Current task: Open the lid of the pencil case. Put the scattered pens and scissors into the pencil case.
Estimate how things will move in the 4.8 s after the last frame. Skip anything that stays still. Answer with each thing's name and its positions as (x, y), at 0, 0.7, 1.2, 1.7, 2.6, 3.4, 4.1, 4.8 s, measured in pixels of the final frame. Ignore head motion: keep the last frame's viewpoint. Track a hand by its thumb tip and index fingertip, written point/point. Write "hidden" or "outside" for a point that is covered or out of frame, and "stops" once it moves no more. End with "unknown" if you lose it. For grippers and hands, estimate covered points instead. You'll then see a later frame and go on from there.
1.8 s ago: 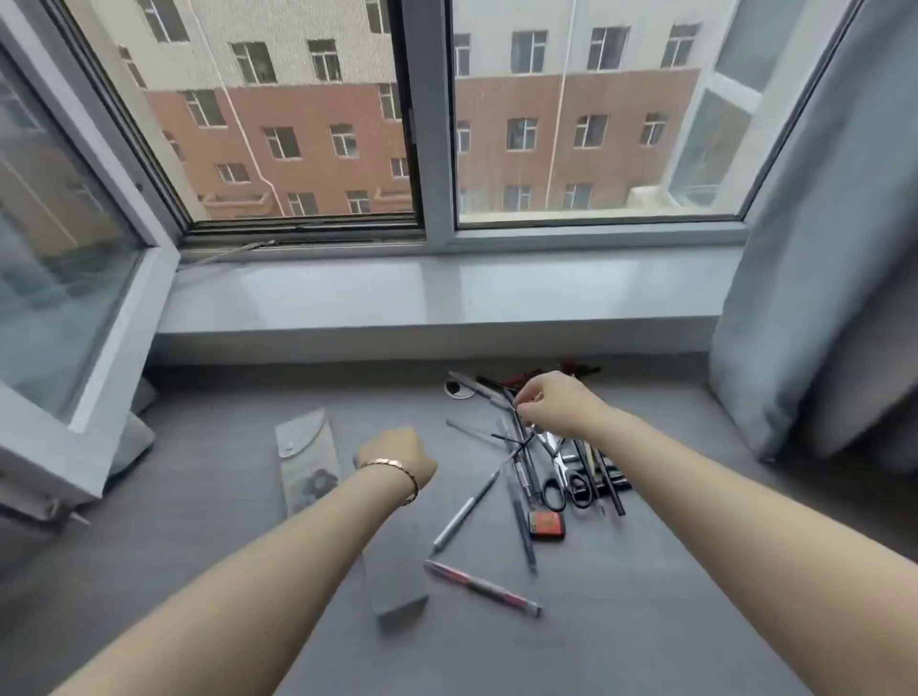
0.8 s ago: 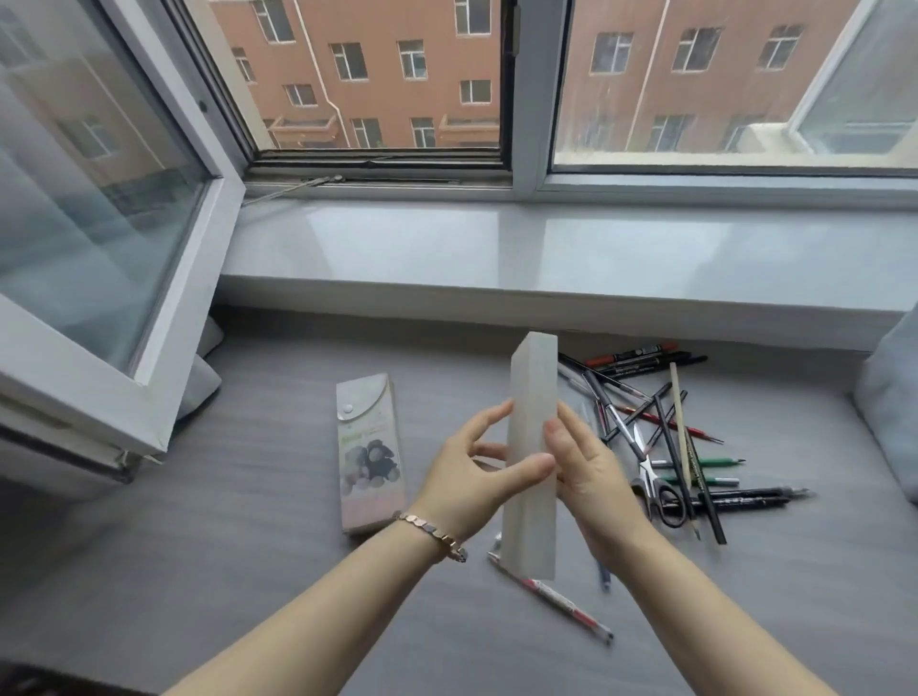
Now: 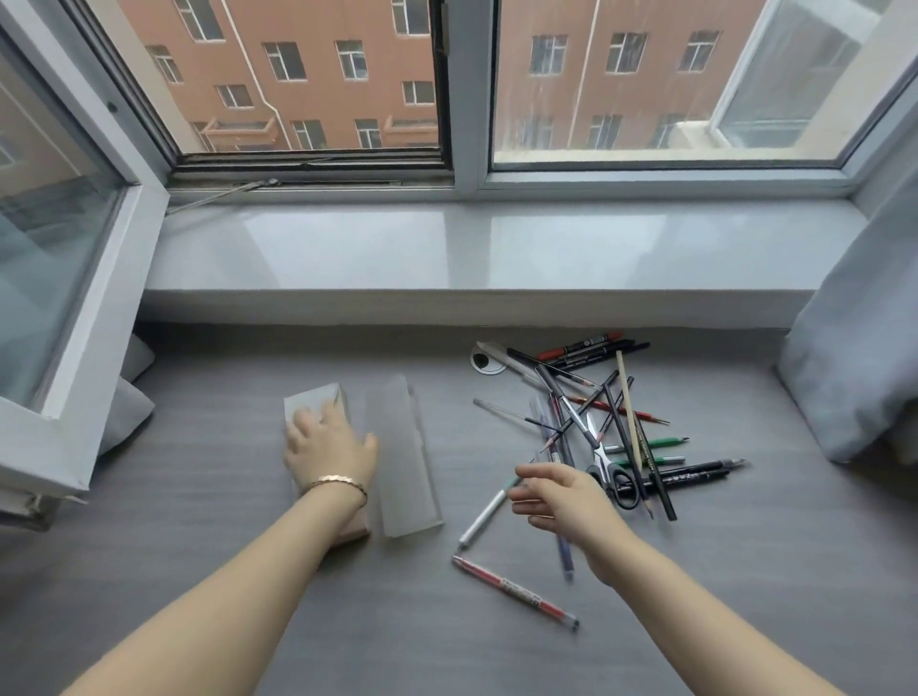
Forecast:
printed pencil case with snap flap: (324, 466) (501, 489) (505, 513) (482, 496) (526, 497) (451, 531) (470, 532) (521, 540)
black-handled scissors: (598, 451) (598, 451) (598, 451) (598, 451) (598, 451) (598, 451) (612, 450) (566, 445)
plain wooden pencil and black pencil: (637, 435) (637, 435) (637, 435) (637, 435) (591, 414) (454, 424) (483, 431) (521, 426)
left hand: (370, 433)/(325, 414) (507, 547)/(513, 436) (456, 577)/(465, 478) (453, 433)/(447, 461) (501, 433)/(493, 459) (413, 438)/(413, 467) (442, 440)/(442, 472) (494, 459)/(482, 486)
right hand: (528, 485)/(509, 473) (534, 488)/(569, 413) (677, 427)/(672, 461) (655, 417)/(655, 411) (575, 407)/(579, 413) (552, 515)/(564, 503) (618, 478)/(622, 463) (531, 453)/(539, 439)

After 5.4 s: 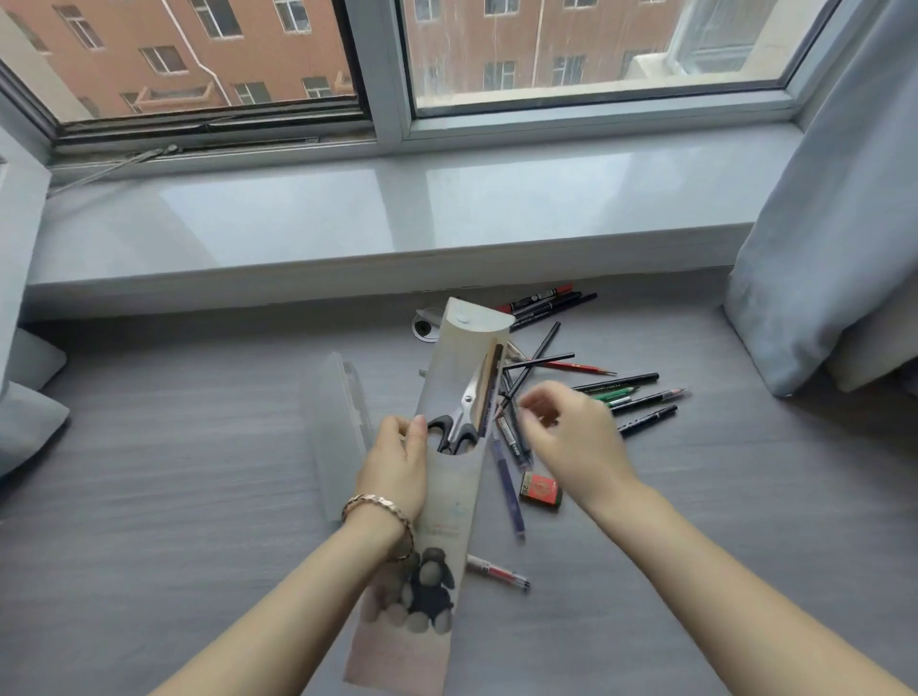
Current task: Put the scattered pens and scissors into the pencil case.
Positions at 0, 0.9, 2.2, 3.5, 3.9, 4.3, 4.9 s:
printed pencil case with snap flap: (442, 499) (451, 508) (470, 504) (434, 492) (407, 501) (411, 526) (418, 533)
black-handled scissors: (465, 409) (501, 414) hidden (447, 412) (415, 436) hidden hidden
plain wooden pencil and black pencil: (489, 387) (514, 404) (544, 360) (488, 387) (455, 394) (467, 420) hidden
black marker and black pencil: (645, 413) (569, 370) (504, 385) (459, 387) (427, 395) (435, 423) (406, 418)
bunch of green and black pencils: (614, 392) (614, 392) (614, 392) (582, 401) (583, 398) (540, 321) (437, 422)
left hand: (416, 410)/(420, 438) (433, 419)/(435, 445) (450, 412)/(451, 438) (407, 408)/(413, 439) (378, 417)/(384, 449) (389, 437)/(393, 469) (393, 445)/(405, 467)
right hand: (527, 412)/(517, 407) (533, 359)/(529, 375) (473, 422)/(499, 366) (606, 397)/(580, 374) (606, 400)/(595, 392) (528, 305)/(523, 311) (437, 382)/(440, 385)

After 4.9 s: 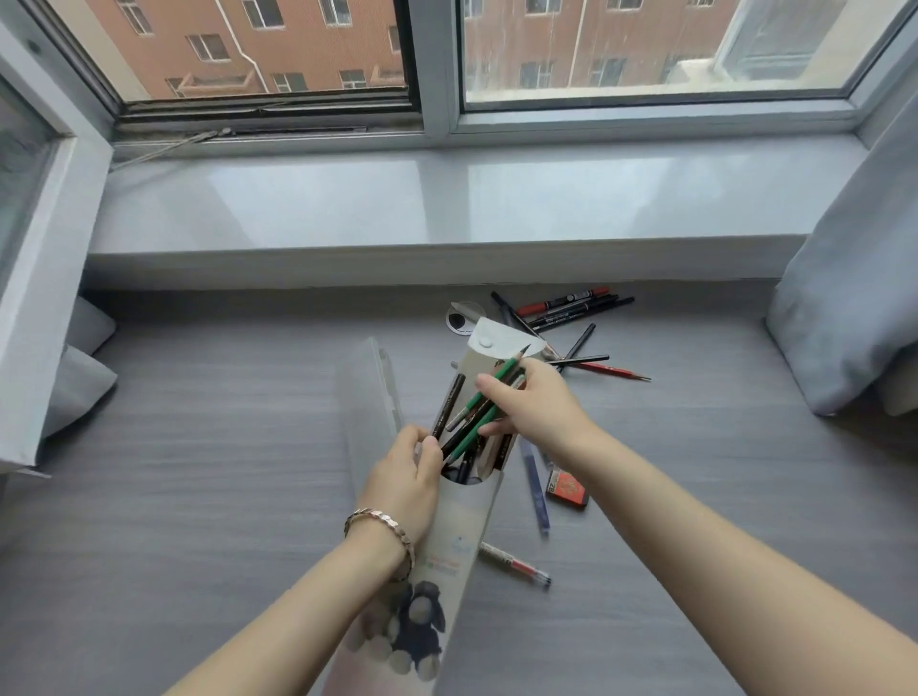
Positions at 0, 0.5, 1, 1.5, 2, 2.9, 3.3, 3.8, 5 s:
printed pencil case with snap flap: (449, 519) (456, 516) (421, 464) (425, 482) (452, 523) (465, 525) (468, 509) (462, 521) (443, 407)
plain wooden pencil and black pencil: hidden hidden (464, 357) (474, 388) hidden hidden hidden hidden hidden
black marker and black pencil: (449, 405) (438, 378) (428, 352) (442, 375) hidden hidden hidden hidden hidden
bunch of green and black pencils: (485, 409) (472, 425) (440, 377) (448, 406) (475, 466) (497, 405) (497, 433) (491, 428) (469, 336)
pair of dark pencils: (578, 353) (578, 353) (551, 361) (591, 354) (508, 363) (527, 396) (517, 375) (539, 405) (488, 319)
left hand: (429, 431)/(440, 454) (439, 419)/(442, 456) (390, 377)/(398, 414) (401, 399)/(404, 434) (440, 422)/(437, 462) (453, 423)/(459, 451) (444, 418)/(454, 452) (450, 422)/(458, 459) (416, 341)/(425, 367)
right hand: (477, 373)/(479, 376) (447, 411)/(459, 378) (575, 360)/(546, 346) (604, 373)/(567, 353) (513, 428)/(478, 389) (485, 454)/(470, 443) (563, 362)/(567, 337) (582, 330)/(575, 316) (592, 341)/(578, 332)

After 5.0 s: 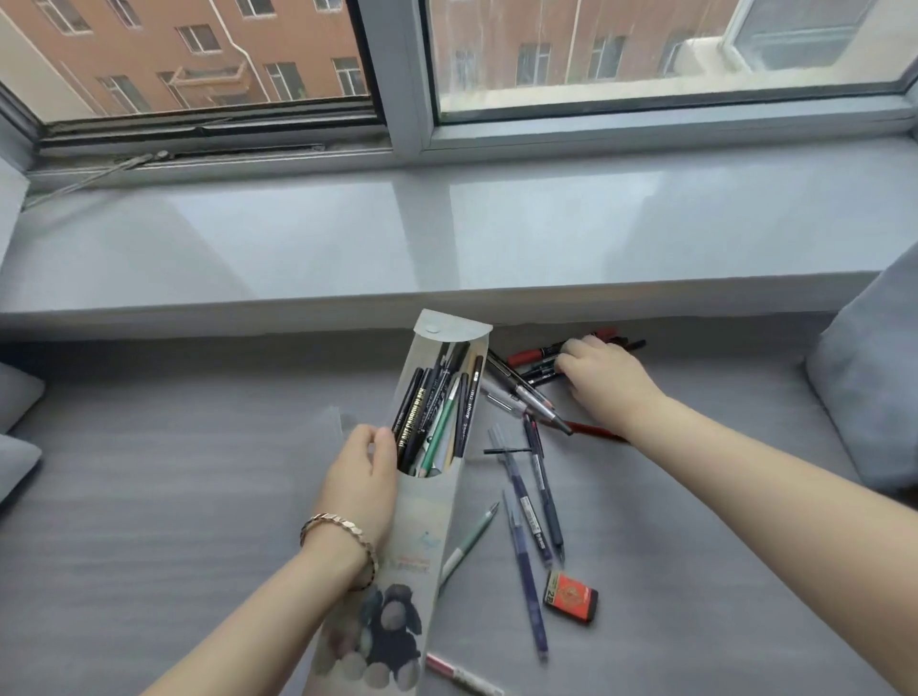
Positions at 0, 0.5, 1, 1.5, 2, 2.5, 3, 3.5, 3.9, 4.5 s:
printed pencil case with snap flap: (412, 509) (407, 515) (386, 569) (405, 616) (426, 612) (374, 549) (380, 553) (383, 561) (364, 546) (384, 596)
bunch of green and black pencils: (439, 431) (430, 435) (419, 475) (442, 488) (466, 501) (415, 462) (418, 467) (408, 463) (400, 459) (426, 502)
pair of dark pencils: (462, 413) (455, 415) (447, 454) hidden hidden hidden hidden hidden hidden hidden
bunch of black pencils: (574, 364) (566, 380) (608, 399) (457, 483) (474, 485) (404, 439) (406, 446) (412, 430) (390, 429) (413, 474)
gray-barreled pencil: hidden (564, 357) (564, 357) (564, 357) (564, 357) (559, 355) (540, 348) (396, 490) (372, 475) (396, 521)
left hand: (379, 421)/(389, 459) (373, 426)/(380, 466) (358, 463)/(365, 507) (380, 500)/(386, 548) (403, 494)/(413, 533) (340, 452)/(343, 499) (346, 458)/(349, 505) (351, 465)/(354, 510) (324, 456)/(332, 501) (351, 490)/(356, 538)
right hand: (597, 396)/(580, 385) (604, 387)/(591, 370) (622, 418)/(633, 406) (436, 479)/(433, 473) (469, 423)/(477, 393) (578, 371)/(556, 357) (541, 360)/(532, 331) (395, 482)/(397, 466) (533, 403)/(538, 388) (526, 409)/(512, 416)

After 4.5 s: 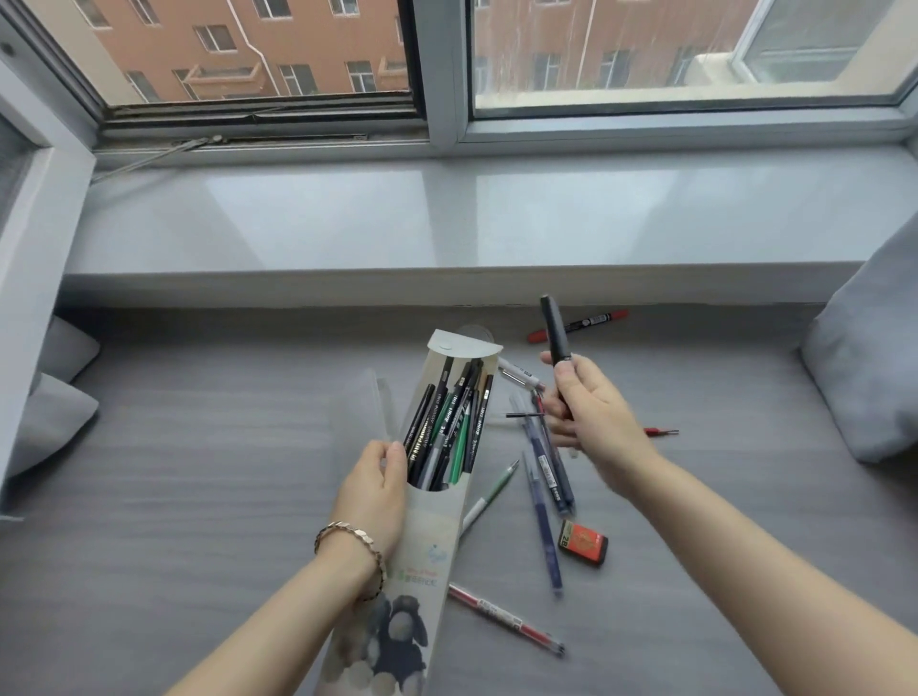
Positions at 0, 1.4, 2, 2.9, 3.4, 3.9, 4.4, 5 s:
printed pencil case with snap flap: (422, 522) (467, 613) (472, 599) (387, 564) (439, 588) (444, 595) (314, 519) (299, 543)
gray-barreled pencil: (433, 459) (496, 543) (506, 527) (411, 481) hidden hidden hidden hidden
black-capped pen and dark pencil: (559, 352) (553, 464) (538, 491) (446, 447) hidden hidden hidden hidden
red pencil: (645, 432) (645, 432) (645, 432) (600, 392) (490, 455) (482, 507) (312, 422) (303, 459)
left hand: (392, 433)/(398, 471) (460, 495)/(462, 540) (462, 482)/(462, 532) (360, 455)/(365, 500) (420, 479)/(423, 522) (423, 484)/(425, 529) (253, 452)/(273, 486) (399, 471)/(351, 448)
right hand: (550, 366)/(538, 371) (533, 420)/(525, 397) (567, 437)/(551, 413) (599, 419)/(592, 361) (469, 480)/(493, 374) (500, 457)/(487, 440) (496, 442)/(474, 445) (498, 510)/(463, 510)

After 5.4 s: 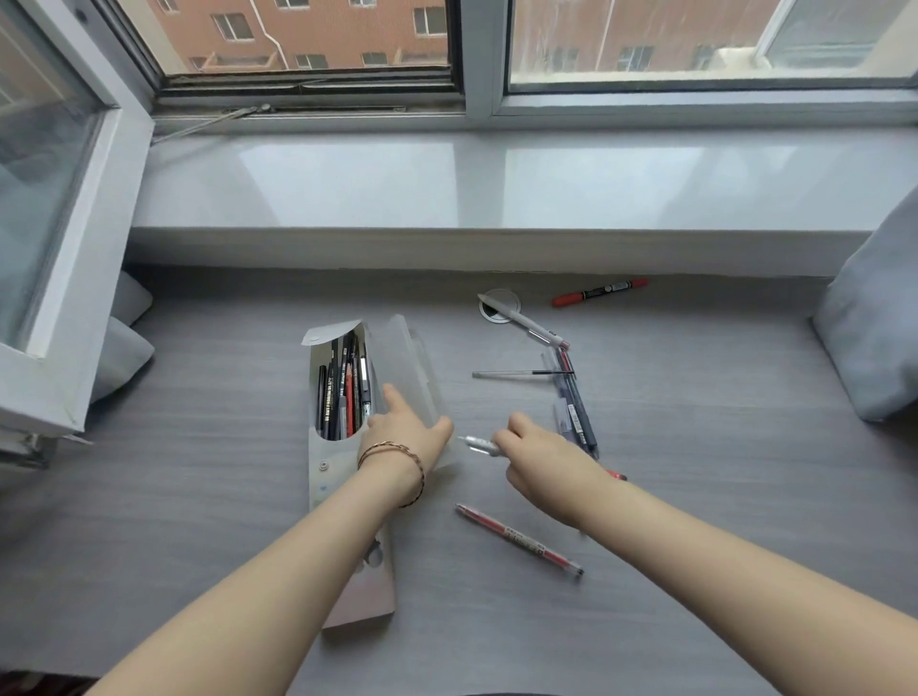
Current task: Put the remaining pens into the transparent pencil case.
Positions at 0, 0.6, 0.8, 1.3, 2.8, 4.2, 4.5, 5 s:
translucent plastic pencil case: (410, 385) (464, 424) (504, 418) (516, 427) (490, 433) (493, 312) (489, 269) (510, 262)
white and green pen: (495, 449) (542, 440) (519, 425) (497, 427) (465, 432) (483, 356) hidden hidden
red gel pen: (519, 540) (534, 432) (513, 417) (478, 417) (446, 410) (480, 337) (478, 315) (500, 302)
blue translucent pen: hidden hidden hidden hidden (490, 428) (508, 359) (503, 332) (524, 331)
dark gel pen with red clip: (577, 402) (577, 402) (577, 402) (577, 402) (447, 439) (472, 359) (470, 340) (488, 319)
blue pen with white label: (569, 409) (569, 409) (569, 409) (569, 409) (559, 426) (498, 349) (494, 315) (518, 309)
thick white pen: (521, 319) (521, 319) (521, 319) (521, 319) (521, 319) (517, 308) (519, 307) (498, 339)
left hand: (439, 419)/(384, 385) (458, 438)/(414, 410) (477, 453)/(449, 425) (478, 476)/(474, 462) (458, 482)/(440, 475) (477, 415)/(468, 394) (474, 404)/(467, 383) (492, 393)/(491, 374)
right hand: (518, 452)/(502, 443) (526, 407)/(520, 415) (504, 400)/(491, 400) (538, 407)/(514, 393) (557, 444)/(566, 427) (535, 323)/(524, 307) (528, 325)/(528, 313) (543, 307)/(537, 297)

